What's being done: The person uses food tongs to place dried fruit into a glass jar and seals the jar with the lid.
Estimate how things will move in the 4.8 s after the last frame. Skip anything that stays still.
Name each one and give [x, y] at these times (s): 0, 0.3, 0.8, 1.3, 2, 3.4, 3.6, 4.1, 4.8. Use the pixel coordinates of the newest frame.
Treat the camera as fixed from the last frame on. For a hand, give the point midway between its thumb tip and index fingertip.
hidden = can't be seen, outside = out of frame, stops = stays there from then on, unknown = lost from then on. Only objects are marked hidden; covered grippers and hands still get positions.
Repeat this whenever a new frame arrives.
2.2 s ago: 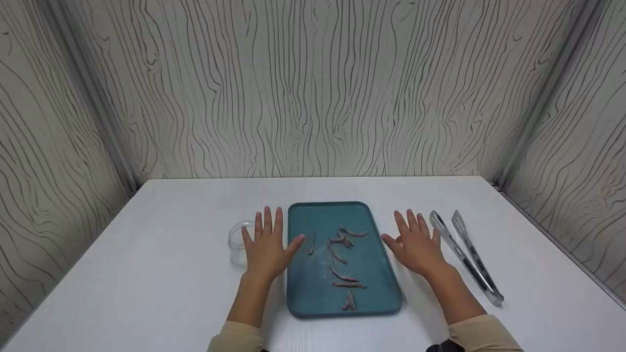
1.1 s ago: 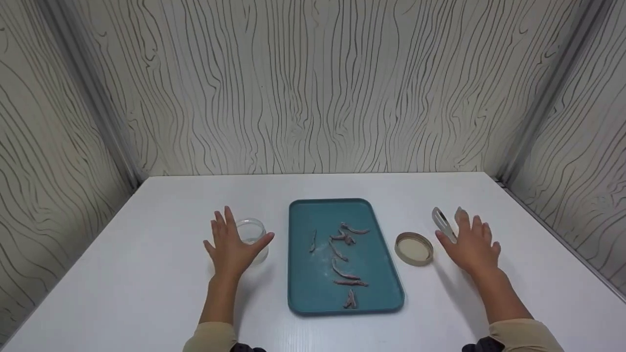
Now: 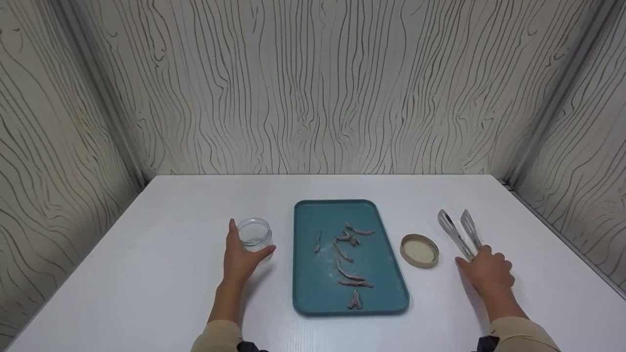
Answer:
metal food tongs: [471, 246] [472, 248] [472, 251] [474, 250] [479, 229] [423, 208] [412, 213] [388, 237] [379, 258]
right hand: [476, 266] [479, 266] [484, 270] [488, 272] [488, 248] [439, 226] [430, 231] [407, 257] [395, 275]

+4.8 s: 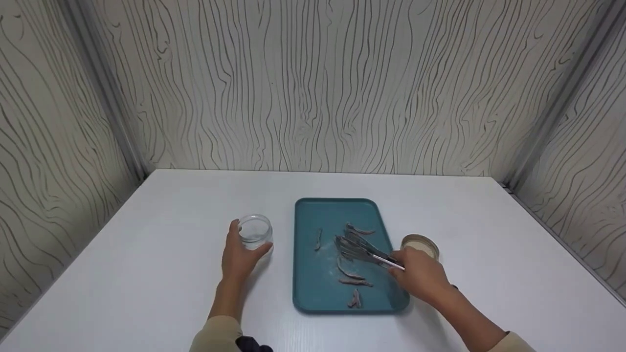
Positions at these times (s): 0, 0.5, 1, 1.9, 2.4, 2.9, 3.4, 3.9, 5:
metal food tongs: [381, 257] [379, 259] [380, 260] [391, 248] [397, 232] [395, 211] [372, 202] [323, 205] [288, 237]
curved dried fruit strip: [345, 252] [344, 248] [342, 246] [356, 230] [356, 207] [351, 184] [326, 173] [281, 180] [249, 214]
right hand: [396, 275] [393, 277] [396, 279] [408, 268] [413, 253] [410, 233] [384, 221] [338, 226] [301, 256]

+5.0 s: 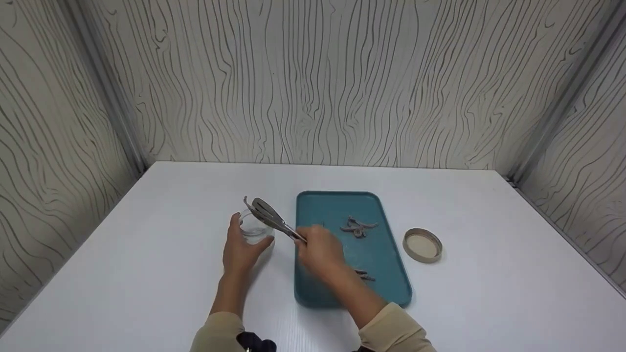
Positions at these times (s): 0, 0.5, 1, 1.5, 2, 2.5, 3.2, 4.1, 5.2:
metal food tongs: [290, 231] [288, 233] [287, 233] [289, 232] [293, 225] [317, 212] [382, 218] [382, 231] [377, 235]
curved dried fruit strip: [250, 207] [247, 215] [254, 227] stops
right hand: [302, 250] [301, 252] [302, 253] [304, 250] [308, 244] [335, 230] [399, 238] [396, 248] [391, 252]

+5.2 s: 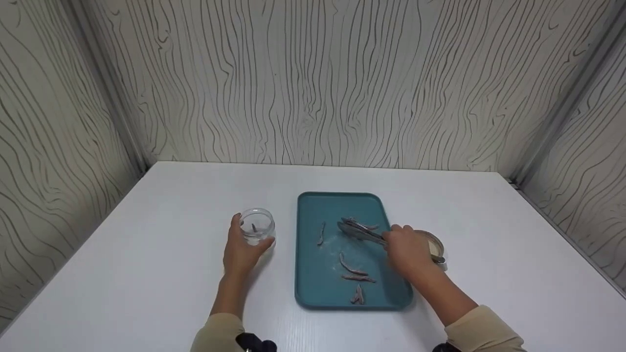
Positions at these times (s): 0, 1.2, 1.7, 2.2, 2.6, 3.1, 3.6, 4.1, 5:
metal food tongs: [378, 237] [389, 227] [395, 212] [389, 194] [372, 188] [334, 182] [304, 200] [292, 219] [288, 233]
short dried fruit strip: [350, 228] [360, 215] [367, 197] [360, 178] [342, 172] [306, 169] [278, 190] [267, 209] [263, 225]
right hand: [392, 253] [402, 243] [408, 229] [400, 209] [383, 203] [349, 199] [317, 217] [305, 235] [303, 249]

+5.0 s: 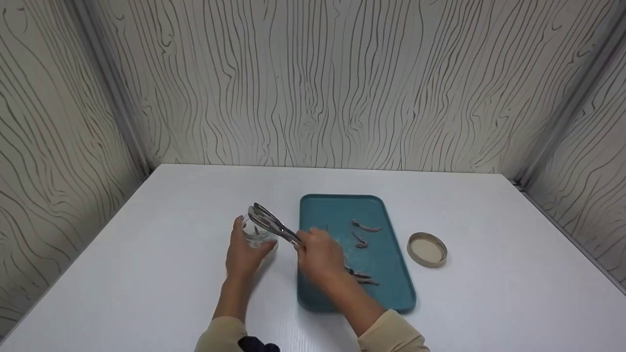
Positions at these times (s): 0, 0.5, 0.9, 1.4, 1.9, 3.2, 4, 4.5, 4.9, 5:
metal food tongs: [290, 236] [291, 234] [294, 231] [302, 220] [315, 211] [351, 223] [353, 245] stops
right hand: [304, 251] [304, 249] [308, 247] [314, 236] [329, 226] [363, 242] [365, 263] stops

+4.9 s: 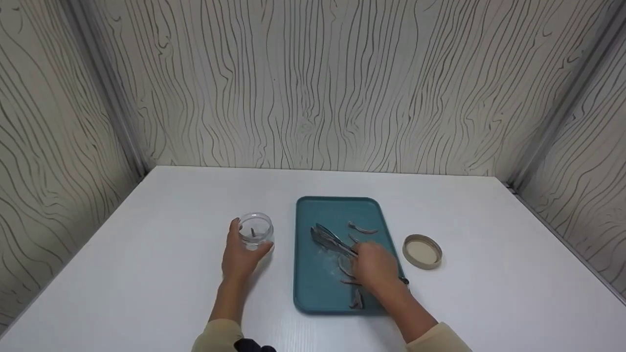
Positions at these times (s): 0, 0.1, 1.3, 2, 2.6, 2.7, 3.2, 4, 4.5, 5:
metal food tongs: [348, 250] [349, 250] [353, 234] [356, 215] [333, 205] [329, 204] [309, 206] [291, 228] [287, 236] [289, 238]
thin dried fruit strip: [321, 238] [322, 237] [320, 218] [317, 190] [292, 175] [288, 174] [272, 177] [255, 197] [252, 211] [252, 216]
right hand: [360, 266] [361, 265] [364, 254] [365, 233] [344, 226] [340, 225] [321, 228] [303, 247] [301, 254] [301, 254]

